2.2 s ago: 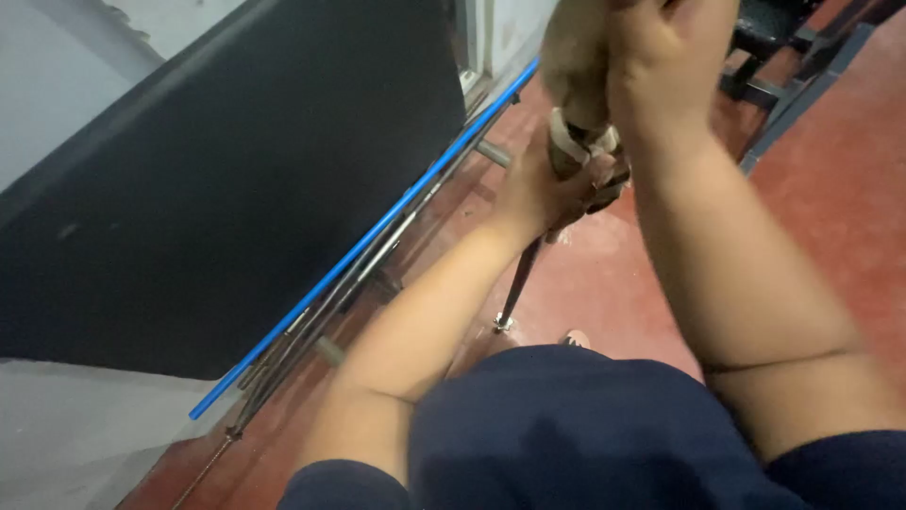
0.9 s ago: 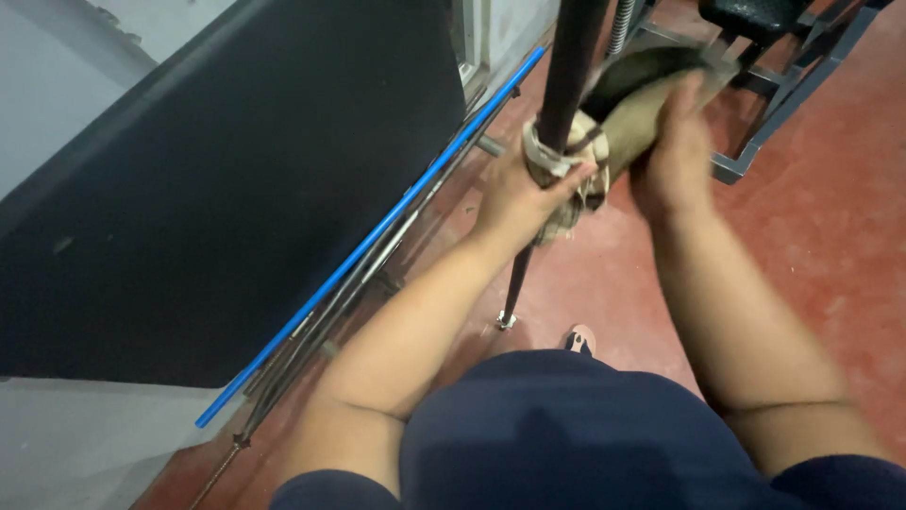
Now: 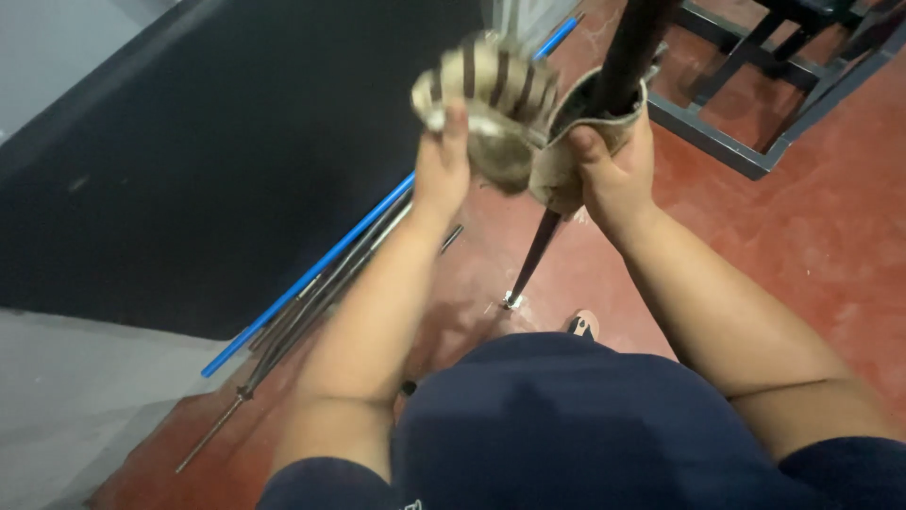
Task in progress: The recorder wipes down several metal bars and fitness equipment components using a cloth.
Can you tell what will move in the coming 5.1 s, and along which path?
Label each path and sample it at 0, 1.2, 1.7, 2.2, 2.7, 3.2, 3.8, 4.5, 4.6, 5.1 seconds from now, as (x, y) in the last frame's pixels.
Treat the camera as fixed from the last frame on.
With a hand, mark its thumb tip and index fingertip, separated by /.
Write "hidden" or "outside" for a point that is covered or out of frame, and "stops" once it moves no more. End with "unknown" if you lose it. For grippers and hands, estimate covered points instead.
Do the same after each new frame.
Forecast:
dark metal barbell bar: (566, 177) (502, 148) (567, 163) (570, 153) (539, 187) (492, 198) (571, 182) (584, 132) (579, 129) (562, 126)
beige plaid cloth: (484, 106) (522, 139) (581, 193) (456, 188) (571, 119) (515, 188) (502, 229) (489, 107) (476, 87) (604, 75)
beige cloth with dark side: (573, 142) (592, 89) (572, 84) (555, 131) (530, 241) (528, 88) (552, 83) (572, 92) (567, 102) (547, 193)
left hand: (455, 109)/(479, 105) (544, 98)/(515, 74) (586, 134)/(543, 102) (424, 186)/(434, 183) (585, 92)/(543, 64) (529, 161)/(488, 138) (521, 215)/(501, 197) (470, 112)/(469, 95) (447, 91)/(448, 73) (629, 26)/outside
right hand: (577, 137)/(595, 90) (678, 9)/(632, 36) (539, 92)/(559, 27) (539, 129)/(536, 86) (517, 222)/(501, 198) (545, 39)/(533, 70) (542, 35)/(537, 20) (558, 89)/(561, 43) (552, 108)/(552, 50) (517, 143)/(508, 85)

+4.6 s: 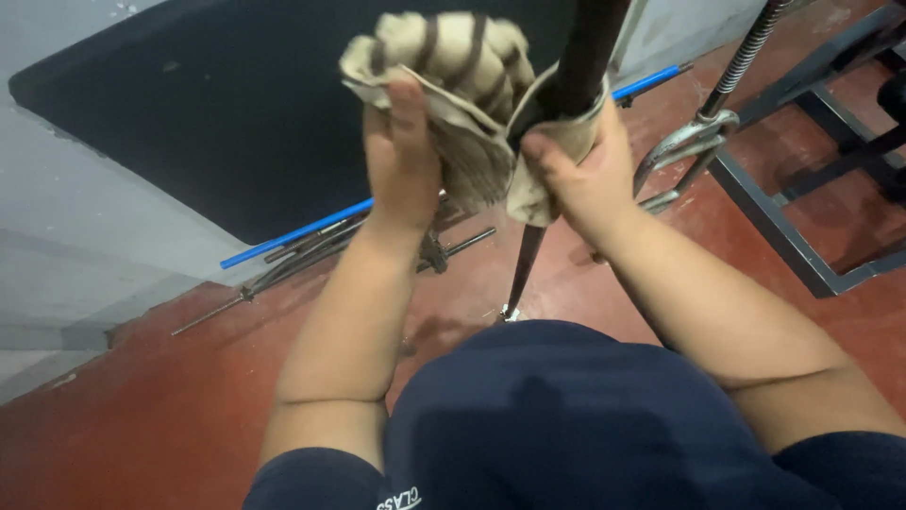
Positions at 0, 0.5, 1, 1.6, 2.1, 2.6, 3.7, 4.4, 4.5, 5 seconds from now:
dark metal barbell bar: (552, 170) (523, 161) (513, 167) (413, 184) (417, 199) (416, 171) (406, 157) (363, 167) (351, 203) (334, 222)
beige plaid cloth: (453, 96) (550, 125) (539, 151) (445, 196) (464, 247) (462, 235) (241, 153) (269, 183) (312, 193) (367, 209)
beige cloth with dark side: (549, 142) (507, 219) (505, 241) (520, 164) (365, 142) (377, 134) (416, 209) (409, 254) (402, 267) (442, 163)
left hand: (407, 89)/(443, 75) (569, 87)/(541, 25) (571, 105)/(515, 43) (448, 150)/(403, 121) (450, 206)/(443, 197) (468, 198)/(433, 165) (128, 203)/(193, 93) (153, 210)/(171, 87) (194, 218)/(217, 83) (347, 154)/(301, 143)
right hand: (529, 141)/(554, 88) (493, 162)/(505, 106) (485, 198)/(481, 155) (534, 146)/(521, 157) (337, 144)/(360, 89) (351, 145)/(367, 97) (409, 211)/(407, 173) (389, 245)/(383, 196) (385, 256)/(366, 231) (437, 156)/(444, 169)

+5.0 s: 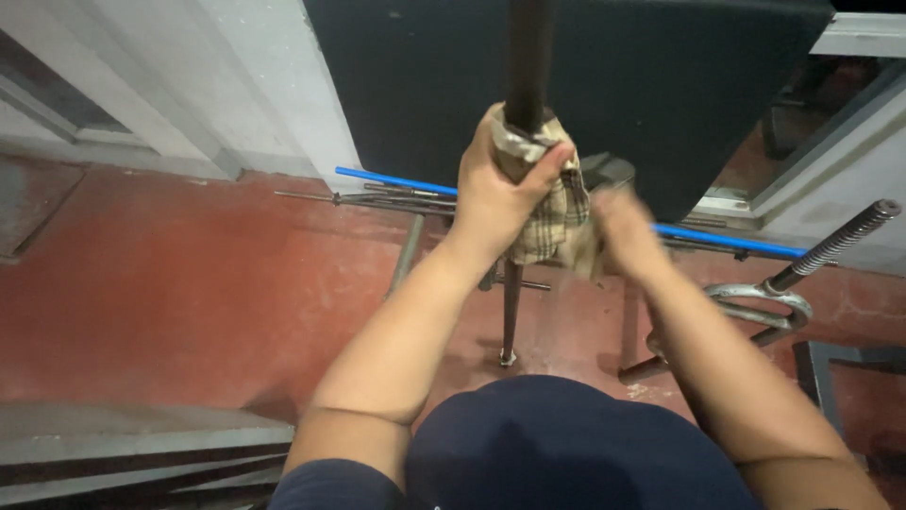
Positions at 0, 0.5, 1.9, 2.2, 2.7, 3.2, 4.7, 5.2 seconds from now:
dark metal barbell bar: (520, 191) (560, 207) (564, 216) (559, 204) (517, 180) (557, 219) (526, 198) (555, 221)
beige plaid cloth: (549, 198) (563, 254) (557, 265) (491, 130) (552, 176) (539, 295) (541, 251) (555, 287)
beige cloth with dark side: (595, 213) (606, 72) (591, 100) (565, 168) (561, 257) (596, 108) (621, 166) (553, 186)
left hand: (571, 151)/(542, 123) (578, 227)/(563, 193) (555, 243)/(562, 218) (449, 104)/(483, 100) (566, 125)/(536, 106) (554, 283)/(546, 257) (561, 216)/(541, 194) (575, 253)/(560, 208)
right hand: (597, 204)/(591, 218) (588, 78)/(633, 4) (567, 87)/(636, 22) (539, 161)/(592, 112) (566, 192)/(558, 169) (575, 95)/(602, 68) (665, 150)/(621, 148) (521, 207)/(546, 170)

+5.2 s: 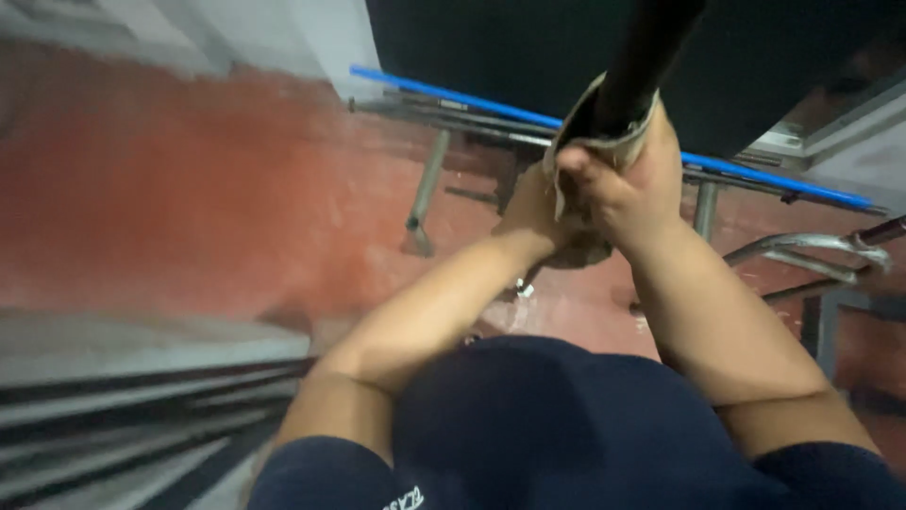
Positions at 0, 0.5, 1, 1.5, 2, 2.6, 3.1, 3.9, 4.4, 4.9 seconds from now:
dark metal barbell bar: (587, 177) (576, 171) (448, 245) (286, 389) (300, 447) (214, 458) (223, 390) (198, 392) (120, 405) (120, 405)
beige plaid cloth: (578, 248) (571, 263) (513, 333) (416, 434) (392, 445) (364, 414) (328, 375) (269, 425) (237, 464) (262, 395)
beige cloth with dark side: (595, 139) (572, 166) (467, 290) (298, 463) (250, 503) (159, 497) (147, 390) (197, 362) (201, 341) (230, 290)
left hand: (604, 211)/(590, 159) (590, 222)/(572, 172) (519, 278)/(473, 231) (381, 374)/(332, 339) (358, 381)/(292, 358) (286, 382)/(239, 384) (261, 361)/(194, 376) (246, 427)/(182, 441) (172, 477)/(155, 461) (202, 392)/(179, 365)
right hand: (555, 165)/(587, 118) (546, 189)/(560, 142) (443, 328)/(425, 245) outside/(250, 421) outside/(220, 454) outside/(74, 483) (86, 439)/(49, 357) (175, 375)/(152, 336) (192, 356)/(160, 322) (226, 288)/(203, 276)

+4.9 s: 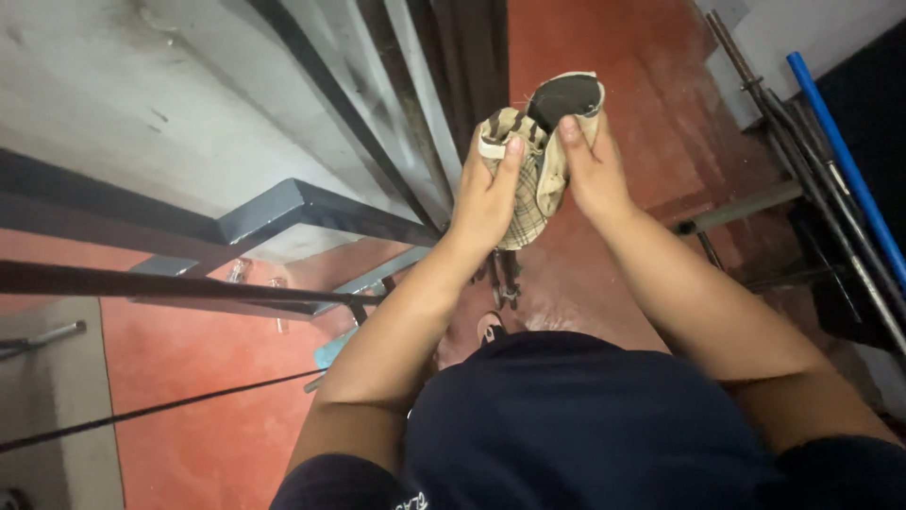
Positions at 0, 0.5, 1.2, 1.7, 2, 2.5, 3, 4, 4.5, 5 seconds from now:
blue pole: (864, 198) (864, 198) (864, 198) (864, 198) (864, 198) (864, 198) outside (840, 451) outside outside
beige plaid cloth: (518, 177) (620, 191) (821, 339) (825, 355) (796, 365) (833, 375) outside (830, 432) (892, 500) outside
beige cloth with dark side: (562, 125) (691, 178) (893, 371) (870, 432) (820, 439) (840, 465) (854, 465) (817, 453) outside outside
left hand: (516, 140)/(518, 119) (631, 160)/(639, 153) (870, 324)/(869, 311) (878, 321)/(871, 335) (838, 332)/(833, 348) (882, 368)/(869, 364) (904, 418)/outside (819, 436)/(843, 435) (869, 500)/outside outside
right hand: (567, 121)/(562, 103) (691, 178)/(705, 153) (889, 370)/outside outside (881, 479)/(865, 446) outside/(883, 486) (889, 509)/(882, 482) (845, 480)/(837, 461) outside outside

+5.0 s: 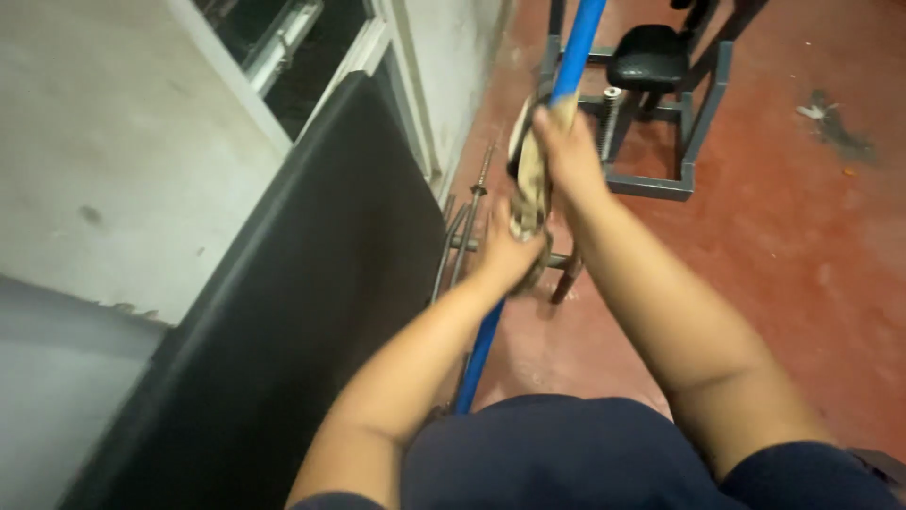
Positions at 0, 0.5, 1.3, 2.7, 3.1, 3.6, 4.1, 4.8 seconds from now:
blue pole: (535, 184) (557, 143) (610, 130) (605, 115) (582, 121) (561, 111) (589, 131) (564, 147)
beige plaid cloth: (531, 241) (552, 216) (521, 154) (612, 81) (589, 129) (581, 131) (597, 176) (540, 79)
beige cloth with dark side: (535, 149) (551, 127) (611, 103) (630, 122) (614, 168) (597, 218) (607, 38) (562, 185)
left hand: (544, 233)/(518, 202) (562, 207)/(549, 169) (517, 122)/(508, 92) (586, 55)/(593, 22) (586, 94)/(585, 45) (595, 99)/(573, 63) (606, 155)/(585, 111) (489, 56)/(540, 61)
right hand: (539, 115)/(543, 113) (543, 116)/(558, 102) (608, 96)/(646, 58) (573, 118)/(601, 80) (576, 121)/(566, 101) (584, 176)/(573, 165) (606, 16)/outside (545, 169)/(547, 132)

